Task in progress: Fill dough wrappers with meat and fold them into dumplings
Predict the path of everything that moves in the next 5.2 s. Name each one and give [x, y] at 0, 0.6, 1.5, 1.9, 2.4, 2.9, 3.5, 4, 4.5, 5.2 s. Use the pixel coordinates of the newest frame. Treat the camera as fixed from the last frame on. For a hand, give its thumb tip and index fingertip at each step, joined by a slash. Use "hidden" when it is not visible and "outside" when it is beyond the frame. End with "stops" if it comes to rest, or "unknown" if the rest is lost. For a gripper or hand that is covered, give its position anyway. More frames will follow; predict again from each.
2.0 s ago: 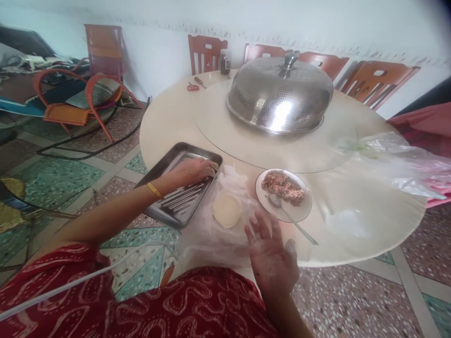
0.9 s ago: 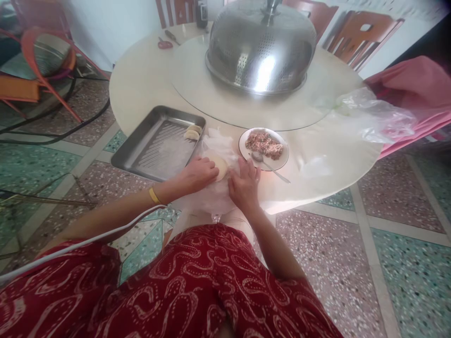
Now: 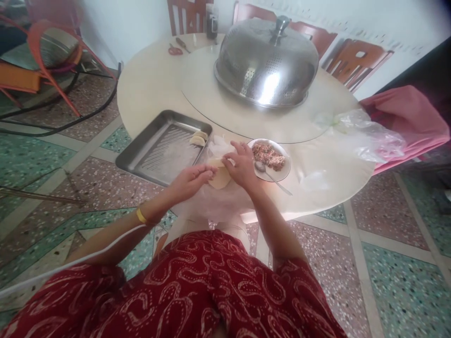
round dough wrapper: [218, 174] [222, 176] [241, 206] [249, 203] [241, 197] [240, 197] [239, 198] [242, 199] [241, 198] [243, 186]
metal spoon: [272, 178] [272, 178] [272, 178] [274, 176] [278, 165] [262, 165] [264, 161] [277, 170] [267, 165] [272, 176]
left hand: [214, 171]/[218, 172] [212, 162]/[235, 159] [238, 188]/[253, 195] [243, 187]/[260, 190] [237, 185]/[249, 183] [236, 186]/[249, 184] [236, 185]/[248, 183] [240, 186]/[251, 182] [239, 186]/[251, 182] [239, 174]/[250, 173]
right hand: [224, 158]/[222, 160] [225, 187]/[222, 183] [261, 200]/[258, 199] [283, 188]/[285, 182] [286, 171]/[282, 166] [273, 173]/[268, 169] [271, 166]/[265, 165] [296, 172]/[288, 172] [279, 174]/[273, 171] [296, 182]/[289, 182]

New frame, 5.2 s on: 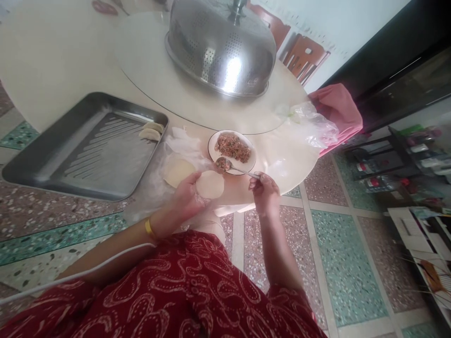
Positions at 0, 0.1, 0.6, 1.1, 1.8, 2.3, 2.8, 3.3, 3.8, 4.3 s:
round dough wrapper: [210, 185] [210, 184] [208, 190] [209, 194] [210, 197] [210, 197] [212, 202] [211, 198] stops
metal spoon: [239, 171] [236, 175] [228, 191] [229, 202] [230, 204] [232, 199] [232, 195] [232, 202] [230, 217] [233, 209]
left hand: [204, 172]/[216, 169] [203, 171]/[217, 169] [198, 173]/[218, 173] [200, 176]/[219, 179] [201, 178]/[221, 185] [201, 178]/[219, 182] [203, 180]/[222, 185] [201, 179]/[221, 181] [199, 180]/[217, 179] [201, 179]/[219, 176]
right hand: [261, 175]/[255, 175] [261, 181]/[254, 180] [256, 209]/[251, 204] [259, 216]/[254, 214] [266, 218]/[261, 215] [269, 218]/[264, 215] [261, 195]/[257, 194] [267, 222]/[264, 217] [253, 233]/[260, 231] [260, 231]/[258, 227]

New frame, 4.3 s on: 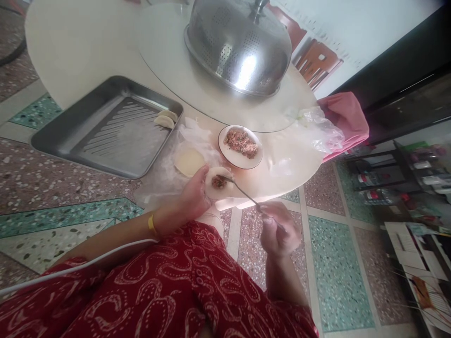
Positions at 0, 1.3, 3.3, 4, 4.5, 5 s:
round dough wrapper: [219, 183] [244, 203] [261, 217] [254, 202] [257, 210] [252, 204]
metal spoon: [243, 192] [253, 161] stops
left hand: [210, 167]/[228, 166] [239, 189]/[254, 195] [246, 195]/[260, 196] [248, 181]/[264, 189] [249, 187]/[272, 199] [247, 184]/[263, 188]
right hand: [266, 217]/[266, 211] [271, 196]/[263, 194] [310, 173]/[299, 161] [322, 203]/[299, 175] [287, 219]/[266, 190] [309, 174]/[292, 166]

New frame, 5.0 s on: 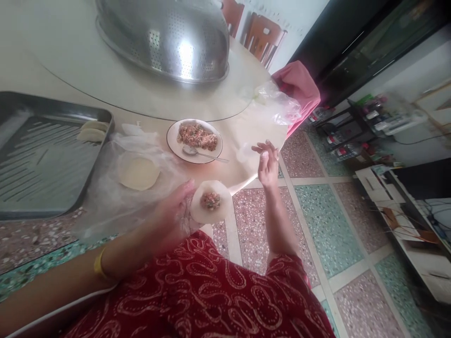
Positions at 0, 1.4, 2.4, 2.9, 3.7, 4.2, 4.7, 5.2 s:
round dough wrapper: [211, 202] [203, 196] [204, 186] [199, 186] [201, 183] [205, 181] [206, 187] [195, 179]
left hand: [199, 182]/[219, 181] [189, 175]/[220, 175] [186, 165]/[215, 165] [178, 164]/[211, 166] [183, 161]/[206, 161] [188, 163]/[212, 158] [192, 161]/[213, 172] [178, 156]/[200, 160]
right hand: [266, 153]/[252, 148] [244, 213]/[222, 191] [266, 192]/[241, 177] [240, 224]/[216, 202] [273, 183]/[258, 168] [255, 149]/[245, 149] [217, 200]/[195, 173] [190, 220]/[177, 183]

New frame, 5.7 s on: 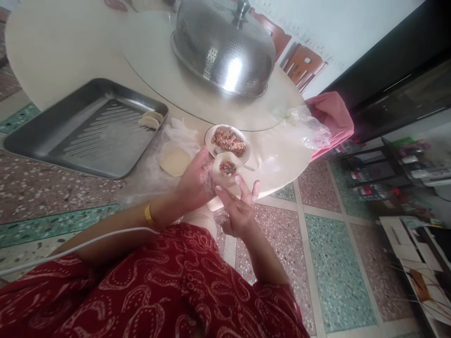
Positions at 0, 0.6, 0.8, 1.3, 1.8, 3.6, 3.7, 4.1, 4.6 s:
round dough wrapper: [227, 169] [231, 169] [231, 170] [233, 173] [233, 175] [238, 202] [239, 202] [238, 207] [239, 199]
left hand: [211, 148]/[240, 154] [215, 146]/[242, 153] [215, 148]/[242, 154] [217, 149]/[245, 151] [220, 151]/[245, 159] unknown
right hand: [215, 217]/[216, 188] [252, 215]/[230, 195] [256, 211]/[235, 195] [223, 222]/[224, 199] [234, 217]/[238, 197] [225, 212]/[226, 215] [228, 213]/[227, 213] [237, 205]/[236, 207] [236, 200]/[247, 181]

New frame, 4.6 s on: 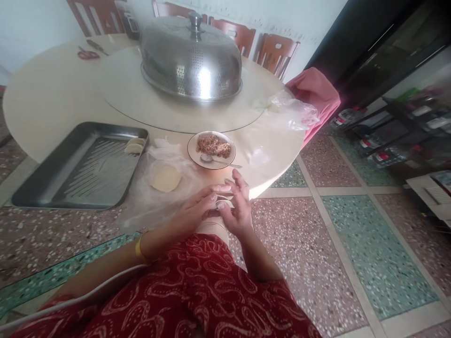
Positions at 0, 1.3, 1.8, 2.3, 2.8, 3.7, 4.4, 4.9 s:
round dough wrapper: [224, 200] [212, 199] [211, 198] [209, 196] [200, 201] [199, 201] [198, 203] [192, 206]
left hand: [218, 195]/[226, 191] [207, 194]/[207, 200] [206, 196]/[207, 200] [201, 199]/[202, 198] [195, 199]/[197, 202] [193, 201]/[197, 201] [190, 203]/[193, 202] [188, 202]/[187, 208]
right hand: [222, 201]/[226, 181] [216, 201]/[212, 191] [215, 199]/[210, 192] [216, 195]/[209, 194] [202, 206]/[197, 204] [201, 204]/[196, 197] [205, 204]/[201, 204] [199, 209]/[191, 206]

